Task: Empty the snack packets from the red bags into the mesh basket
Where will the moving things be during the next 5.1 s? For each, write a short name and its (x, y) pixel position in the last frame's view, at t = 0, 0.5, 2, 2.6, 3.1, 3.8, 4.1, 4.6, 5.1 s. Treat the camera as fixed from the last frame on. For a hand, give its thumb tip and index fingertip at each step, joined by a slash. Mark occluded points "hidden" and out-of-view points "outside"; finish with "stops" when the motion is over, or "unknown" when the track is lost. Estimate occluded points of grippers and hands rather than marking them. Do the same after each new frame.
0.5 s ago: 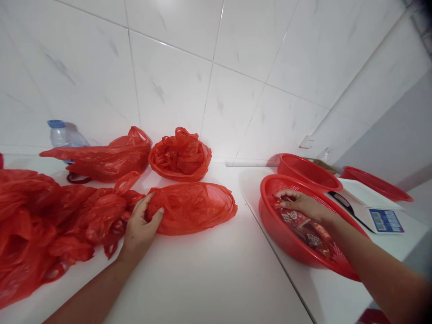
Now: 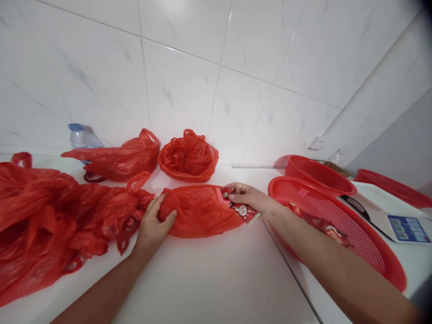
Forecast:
red plastic bag: (199, 211) (194, 208) (201, 208) (198, 209) (201, 207) (201, 193) (197, 205) (188, 226) (185, 228)
dark red snack packet: (242, 210) (191, 205) (191, 205) (191, 205) (191, 205) hidden hidden hidden hidden
red snack packet: hidden hidden (296, 213) (205, 204) (207, 206) hidden hidden hidden hidden
left hand: (175, 209)/(167, 192) (176, 209)/(169, 192) (176, 211)/(171, 193) (175, 213)/(171, 194) (172, 204)/(179, 190) (181, 135)/(177, 140) (191, 146)/(190, 141) (210, 175)/(224, 181) (186, 205)/(186, 190)
right hand: (228, 197)/(226, 190) (208, 196)/(207, 187) (292, 198)/(298, 202) (214, 203)/(207, 199) (238, 196)/(241, 200) (277, 154)/(267, 165) (230, 163)/(223, 154) (197, 186)/(199, 175) (192, 184)/(198, 197)

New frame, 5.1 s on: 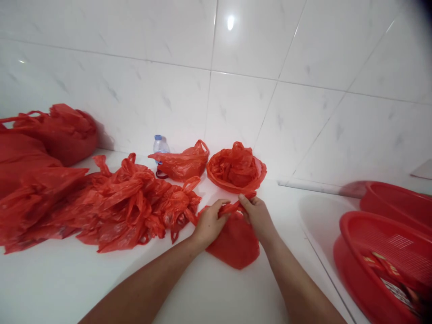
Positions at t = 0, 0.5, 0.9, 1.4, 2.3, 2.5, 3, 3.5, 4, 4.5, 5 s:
red plastic bag: (235, 238) (233, 241) (232, 240) (231, 241) (237, 225) (242, 229) (246, 242) (243, 226) stops
left hand: (231, 214)/(231, 199) (231, 217)/(234, 214) (223, 211)/(223, 213) (226, 215)/(226, 216) (240, 244)/(244, 251) (257, 274)/(260, 284) outside (254, 263)/(245, 220) (240, 227)/(241, 205) (233, 215)/(239, 204) (232, 218)/(239, 203)
right hand: (240, 194)/(244, 208) (238, 200)/(239, 222) (238, 208)/(231, 217) (237, 218)/(230, 208) (256, 202)/(252, 201) (260, 202)/(255, 201) (260, 203)/(256, 202) (268, 207)/(260, 208) (248, 213)/(243, 205) (253, 209)/(250, 215) (255, 211)/(249, 210)

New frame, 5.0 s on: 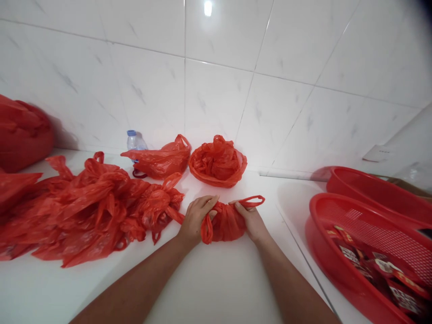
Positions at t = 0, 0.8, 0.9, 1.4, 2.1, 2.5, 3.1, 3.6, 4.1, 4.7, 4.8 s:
red plastic bag: (225, 221) (234, 226) (234, 225) (216, 231) (154, 211) (153, 206) (148, 209) (155, 208) stops
left hand: (215, 212)/(220, 197) (226, 233)/(229, 215) (223, 232)/(227, 217) (214, 230)/(214, 225) (163, 216)/(166, 183) (159, 223)/(160, 198) (141, 224)/(149, 200) (202, 246)/(213, 224) (213, 160)/(216, 151) (223, 167)/(226, 167) (222, 167)/(224, 166)
right hand: (237, 203)/(231, 203) (243, 201)/(235, 207) (245, 200)/(236, 206) (236, 207)/(231, 208) (234, 207)/(232, 208) (234, 208)/(231, 208) (234, 207)/(231, 208) (235, 208)/(231, 207) (234, 208)/(230, 209) (226, 207)/(220, 197) (221, 204)/(218, 189)

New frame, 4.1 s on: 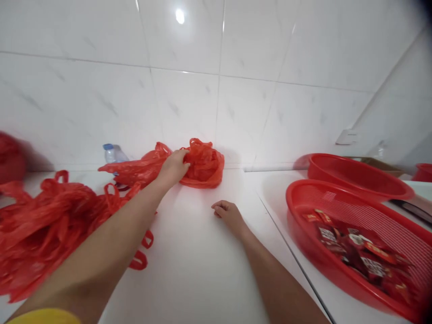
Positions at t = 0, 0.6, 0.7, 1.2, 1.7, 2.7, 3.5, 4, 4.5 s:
red plastic bag: hidden (199, 163) (199, 161) (195, 161) (177, 180) (197, 216) (216, 231) (210, 224) (199, 227)
left hand: (190, 165)/(192, 155) (201, 170)/(204, 170) (200, 169)/(201, 169) (188, 149)/(182, 151) (162, 139)/(169, 157) (177, 217)/(161, 231) (190, 226)/(187, 227) (172, 216)/(169, 209) (189, 219)/(187, 221)
right hand: (216, 208)/(213, 209) (206, 208)/(199, 199) (200, 206)/(195, 192) (203, 200)/(206, 185) (207, 198)/(207, 185) (244, 208)/(245, 210) unknown

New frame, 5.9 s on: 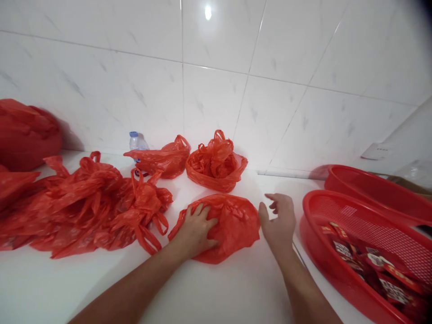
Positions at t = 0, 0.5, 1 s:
left hand: (217, 243)/(218, 223) (213, 240)/(210, 226) (222, 252)/(227, 231)
right hand: (258, 206)/(260, 198) (232, 231)/(238, 209) (231, 237)/(239, 209)

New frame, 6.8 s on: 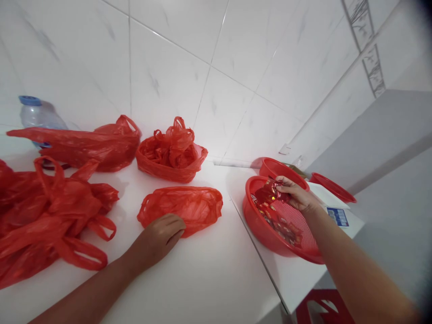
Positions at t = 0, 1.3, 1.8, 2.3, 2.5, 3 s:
dark red snack packet: hidden (270, 207) (240, 189) (189, 202) (186, 207) (186, 207)
right hand: (277, 188)/(278, 182) (263, 205)/(266, 202) (239, 188)/(237, 187) (184, 205)/(179, 199) (210, 187)/(207, 184) (217, 201)/(217, 197)

